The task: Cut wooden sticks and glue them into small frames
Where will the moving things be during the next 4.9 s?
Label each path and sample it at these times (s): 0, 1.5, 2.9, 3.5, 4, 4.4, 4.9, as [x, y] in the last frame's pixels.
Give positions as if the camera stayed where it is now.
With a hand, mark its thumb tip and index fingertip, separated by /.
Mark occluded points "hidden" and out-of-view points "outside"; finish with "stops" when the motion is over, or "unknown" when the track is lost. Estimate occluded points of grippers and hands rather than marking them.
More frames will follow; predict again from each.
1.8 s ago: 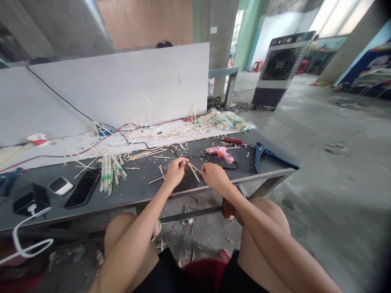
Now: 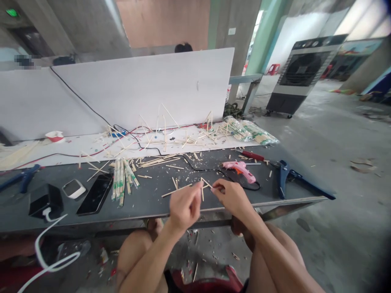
blue cutting pliers: [292, 175] [310, 177] [200, 186] stops
left hand: [194, 189]/[199, 181] [177, 176]/[179, 175] [183, 176]/[185, 174] [187, 175]/[188, 176] [186, 174]/[187, 179] [186, 173]/[182, 184] [184, 174]/[183, 181]
right hand: [214, 189]/[213, 189] [291, 183]/[295, 179] [195, 196]/[197, 197] [197, 196]/[199, 199] stops

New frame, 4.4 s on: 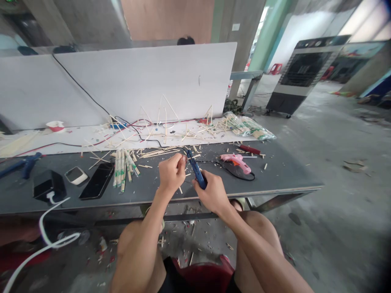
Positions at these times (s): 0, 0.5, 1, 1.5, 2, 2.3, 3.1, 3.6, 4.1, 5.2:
blue cutting pliers: [197, 172] [196, 172] [195, 173] [194, 173] [194, 172] [194, 173] [195, 172] [191, 171] [189, 174] [286, 164]
left hand: [186, 158]/[181, 168] [184, 158]/[182, 166] [184, 157]/[180, 168] [182, 159]/[181, 167] [183, 157]/[181, 168] [182, 157]/[181, 168] [185, 156]/[181, 166] [181, 154]/[179, 163] [171, 158]/[170, 166] [194, 152]/[193, 153]
right hand: [195, 180]/[197, 183] [193, 181]/[196, 184] [195, 181]/[196, 184] [192, 183]/[194, 185] [194, 183]/[195, 184] [193, 183]/[196, 185] [192, 180]/[195, 183] [184, 177]/[188, 177] [183, 178]/[189, 180] [282, 155]/[291, 155]

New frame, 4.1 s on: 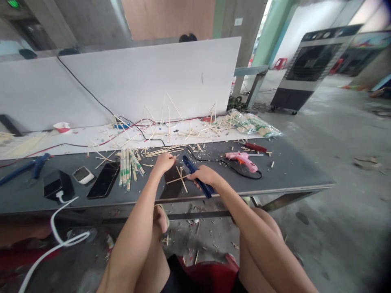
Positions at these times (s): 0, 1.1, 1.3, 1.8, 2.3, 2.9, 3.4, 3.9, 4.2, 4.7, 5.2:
blue cutting pliers: [194, 173] [295, 162] [298, 162] stops
pink hot glue gun: [242, 160] [242, 160] [242, 160] [241, 157] [252, 142] [232, 151] [226, 155] [233, 153] [235, 152] [223, 159] [221, 160]
short wooden stick: hidden hidden hidden hidden hidden [186, 151] [205, 160] [199, 157] [196, 155] [190, 152] [192, 154]
left hand: [175, 157]/[175, 165] [198, 150]/[197, 151] [195, 146]/[194, 149] [187, 166]/[187, 163] [177, 142]/[179, 140] [186, 153]/[181, 151] [204, 160]/[205, 161] [173, 145]/[175, 145] [155, 148]/[156, 149] [190, 153]/[188, 152] [190, 155]/[190, 153]
right hand: [188, 177]/[195, 179] [291, 152]/[300, 152] [269, 149]/[268, 152] [246, 161]/[248, 163] [250, 146]/[247, 152] [223, 156]/[222, 157] [218, 160]/[218, 163] [223, 158]/[223, 161] [224, 157]/[225, 159] [213, 163]/[210, 155] [216, 167]/[211, 163]

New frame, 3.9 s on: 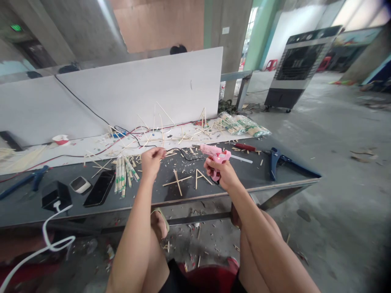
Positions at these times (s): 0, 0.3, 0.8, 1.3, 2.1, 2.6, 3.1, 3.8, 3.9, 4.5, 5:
pink hot glue gun: [216, 155] [219, 154] [208, 160] [206, 162] [207, 161] [213, 154] [225, 154] stops
short wooden stick: [185, 160] [182, 158] [178, 156] [179, 158] [180, 159] [179, 158] [174, 159] [205, 161] [206, 161] [215, 155] [218, 156]
left hand: [163, 151]/[165, 150] [146, 154]/[147, 155] [177, 157]/[176, 156] [177, 159]/[178, 157] [177, 159]/[178, 158] [177, 158]/[178, 157] [173, 159]/[175, 159] [204, 162]/[203, 169] [206, 163]/[204, 169] [196, 170]/[199, 169] [198, 171]/[200, 172]
right hand: [206, 160]/[208, 163] [209, 159]/[211, 160] [198, 165]/[196, 158] [202, 169]/[198, 165] [204, 169]/[197, 163] [205, 160]/[208, 163] [224, 153]/[226, 155] [205, 163]/[204, 164] [206, 163]/[205, 164] [216, 158]/[218, 158] [219, 158]/[223, 157]

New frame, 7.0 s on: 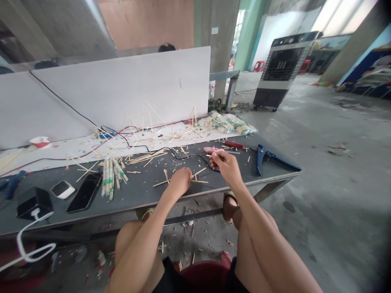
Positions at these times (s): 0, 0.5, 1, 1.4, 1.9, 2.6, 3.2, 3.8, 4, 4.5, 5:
A-shaped wooden stick frame: [195, 177] [190, 168] [188, 169] [189, 169] [189, 169] [188, 169] stops
short wooden stick: [209, 156] [200, 164] [192, 168] stops
left hand: [190, 175]/[191, 178] [185, 167]/[188, 167] [183, 167]/[187, 166] [184, 167]/[187, 167] [184, 168]/[187, 167] [183, 167]/[187, 168] stops
right hand: [212, 154]/[210, 159] [202, 163]/[202, 164] [195, 165]/[195, 167] [194, 166]/[194, 167] [194, 167]/[194, 168] [194, 166]/[194, 168] [193, 166]/[193, 167] [192, 167]/[192, 168] [191, 167]/[192, 169] [196, 164]/[196, 163] [223, 146]/[220, 157]

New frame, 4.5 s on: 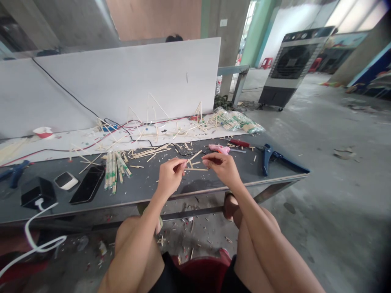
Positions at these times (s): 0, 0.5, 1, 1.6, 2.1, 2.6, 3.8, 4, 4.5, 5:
right hand: [203, 161]/[203, 160] [232, 143]/[228, 155] [201, 166]/[200, 160] [215, 151]/[213, 156] [203, 164]/[202, 159] [199, 166]/[197, 167] [197, 167]/[196, 167] [198, 166]/[198, 166] [232, 145]/[231, 157] [214, 153]/[215, 161]

